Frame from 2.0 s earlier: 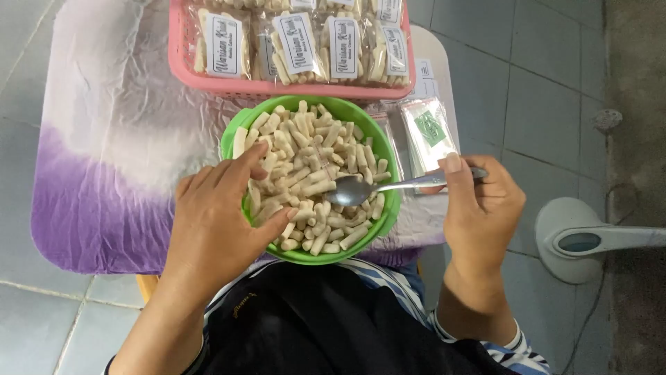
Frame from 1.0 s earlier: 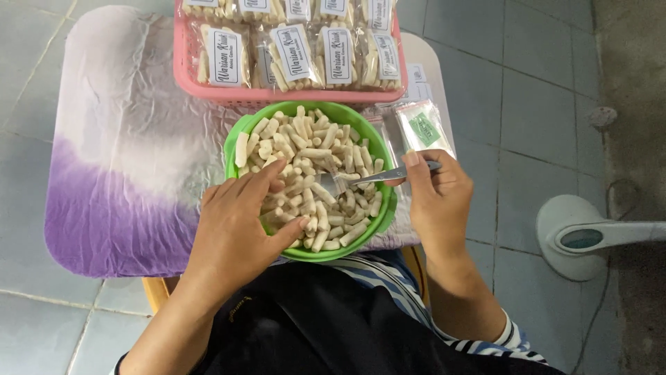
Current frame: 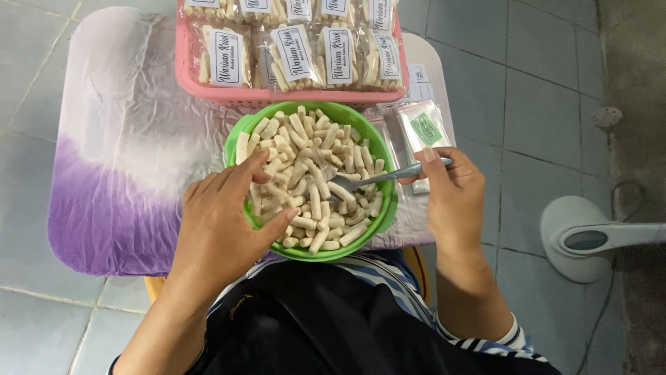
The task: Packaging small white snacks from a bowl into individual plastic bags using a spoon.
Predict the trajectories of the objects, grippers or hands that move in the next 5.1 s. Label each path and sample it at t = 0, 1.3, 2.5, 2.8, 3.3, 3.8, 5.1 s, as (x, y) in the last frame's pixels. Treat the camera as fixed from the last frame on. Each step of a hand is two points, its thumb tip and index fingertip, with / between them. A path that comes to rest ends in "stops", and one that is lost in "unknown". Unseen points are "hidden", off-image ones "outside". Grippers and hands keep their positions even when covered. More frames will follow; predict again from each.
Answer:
metal spoon: (387, 176) (392, 145) (386, 144) (383, 140) (417, 146) (411, 162) (413, 176)
small clear plastic snack bag: (291, 181) (311, 184) (315, 189) (317, 174) (306, 177) (317, 190) (325, 189)
left hand: (286, 215)/(265, 153) (314, 219)/(301, 150) (244, 192)/(280, 160) (257, 196)/(274, 160) (248, 190)/(265, 168) (263, 194)/(275, 176) (290, 228)/(283, 165)
right hand: (424, 155)/(419, 152) (449, 102)/(439, 107) (447, 116)/(438, 110) (445, 127)/(441, 124) (520, 153)/(512, 145) (504, 170)/(502, 156) (510, 206)/(498, 190)

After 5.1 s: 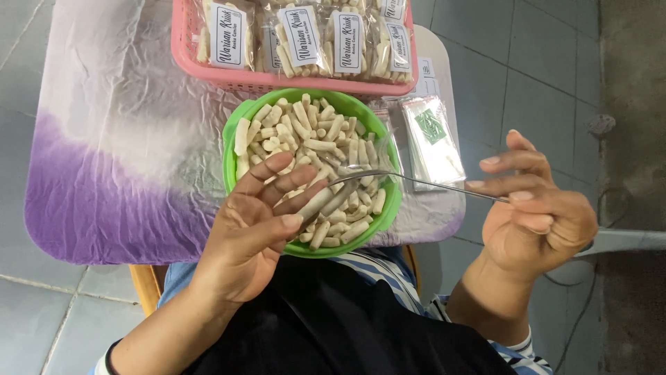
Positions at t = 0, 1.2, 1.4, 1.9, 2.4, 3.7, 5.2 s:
metal spoon: (427, 183) (414, 199) (429, 189) (402, 193) (399, 198) (409, 196) (441, 164)
small clear plastic snack bag: (331, 190) (319, 190) (323, 188) (312, 192) (311, 193) (313, 194) (284, 160)
left hand: (291, 229)/(287, 160) (292, 207)/(279, 158) (284, 198)/(269, 155) (289, 204)/(275, 159) (286, 198)/(282, 168) (275, 197)/(298, 175) (211, 174)/(237, 150)
right hand: (532, 225)/(516, 205) (498, 218)/(489, 210) (537, 214)/(523, 205) (480, 207)/(477, 208) (481, 215)/(469, 202) (506, 216)/(495, 200) (500, 155)/(495, 157)

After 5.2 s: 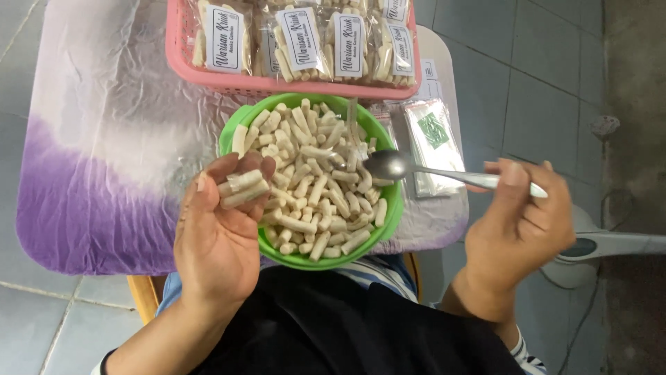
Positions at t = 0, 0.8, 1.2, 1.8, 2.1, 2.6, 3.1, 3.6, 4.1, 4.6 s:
metal spoon: (450, 174) (418, 160) (395, 165) (390, 167) (431, 167) (498, 156) (449, 133) (416, 158) (456, 154) (449, 196)
small clear plastic snack bag: (283, 170) (286, 158) (288, 160) (293, 161) (287, 169) (287, 178) (296, 185) (302, 181) (308, 179) (325, 194)
left hand: (206, 186)/(233, 160) (211, 176)/(237, 150) (214, 179)/(239, 151) (216, 180)/(243, 153) (202, 184)/(233, 158) (202, 186)/(235, 166) (218, 186)/(252, 160) (221, 192)/(244, 164) (232, 196)/(258, 166) (266, 204)/(288, 174)
right hand: (514, 166)/(507, 168) (475, 137)/(470, 143) (437, 145)/(431, 151) (444, 144)/(432, 147) (500, 142)/(489, 144) (632, 96)/(600, 106) (535, 64)/(520, 77) (530, 184)/(523, 175) (591, 220)/(581, 193) (559, 229)/(562, 221)

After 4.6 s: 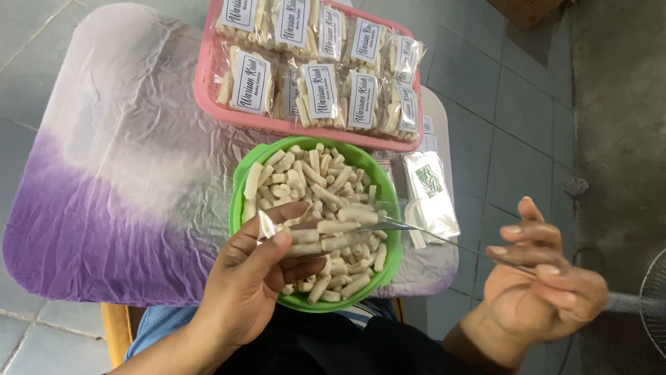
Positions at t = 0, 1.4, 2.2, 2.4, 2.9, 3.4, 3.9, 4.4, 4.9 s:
metal spoon: (454, 244) (447, 254) (445, 253) (460, 253) (468, 256) (446, 223) (424, 203) (413, 204) (391, 204)
small clear plastic snack bag: (338, 231) (354, 243) (349, 242) (344, 240) (342, 247) (298, 207) (295, 201) (300, 200) (300, 198)
left hand: (284, 237)/(303, 209) (300, 255)/(305, 236) (307, 255)/(323, 228) (303, 253)/(317, 218) (304, 258)/(316, 225) (256, 229)/(258, 192) (255, 225)/(260, 189) stops
right hand: (552, 283)/(554, 276) (540, 306)/(544, 297) (551, 302)/(545, 295) (570, 298)/(567, 291) (580, 295)/(572, 270) (495, 219)/(483, 223) (479, 194)/(472, 199) (462, 185)/(458, 190) (431, 183)/(424, 186)

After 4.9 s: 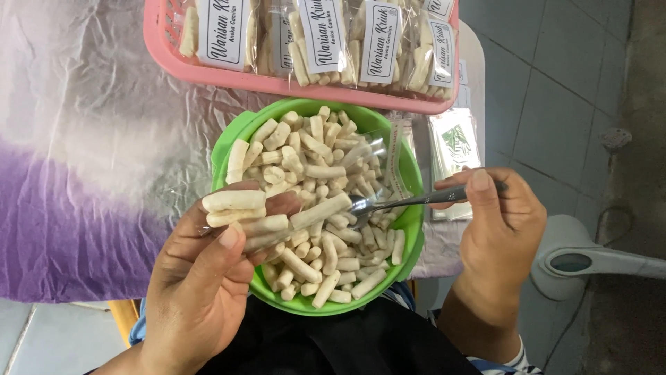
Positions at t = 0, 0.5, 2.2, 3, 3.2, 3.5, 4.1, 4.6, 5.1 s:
metal spoon: (418, 200) (427, 201) (500, 167) (519, 193) (492, 197) (534, 184) (532, 230) (528, 230) (517, 227)
small clear plastic snack bag: (300, 203) (294, 202) (301, 196) (303, 212) (302, 213) (299, 211) (298, 221) (301, 224) (303, 217)
left hand: (235, 240)/(251, 192) (231, 239)/(248, 191) (233, 216)/(259, 166) (266, 246)/(273, 182) (270, 250)/(272, 180) (267, 244)/(271, 212) (267, 236)/(273, 211) (267, 243)/(264, 228) (267, 231)/(266, 202)
right hand: (477, 178)/(465, 180) (504, 171)/(488, 173) outside/(652, 183) outside/(618, 207) outside/(601, 207) outside/(644, 196) outside/(647, 234) outside/(626, 238) outside/(614, 240)

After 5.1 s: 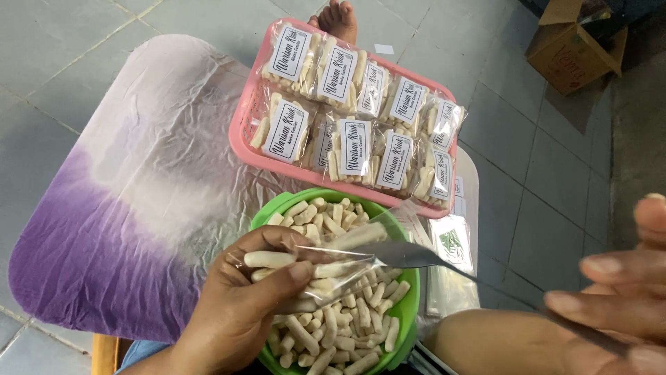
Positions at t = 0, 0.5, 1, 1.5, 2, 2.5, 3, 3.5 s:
metal spoon: (489, 289) (483, 288) (522, 277) (492, 286) (492, 289) (466, 294) (486, 294) (504, 278)
small clear plastic snack bag: (329, 265) (331, 264) (334, 262) (332, 271) (334, 276) (338, 277) (331, 277) (327, 271)
left hand: (301, 272)/(302, 250) (303, 273)/(311, 248) (302, 270)/(305, 247) (311, 283)/(313, 251) (296, 275)/(317, 252) (299, 276)/(317, 252) (296, 280)/(309, 233) (316, 308)/(308, 223)
right hand: (620, 369)/(560, 306) (632, 352)/(589, 319) outside/(604, 302) (664, 373)/(626, 334) outside/(640, 339) outside/(599, 341) outside/(642, 323) outside/(653, 314)

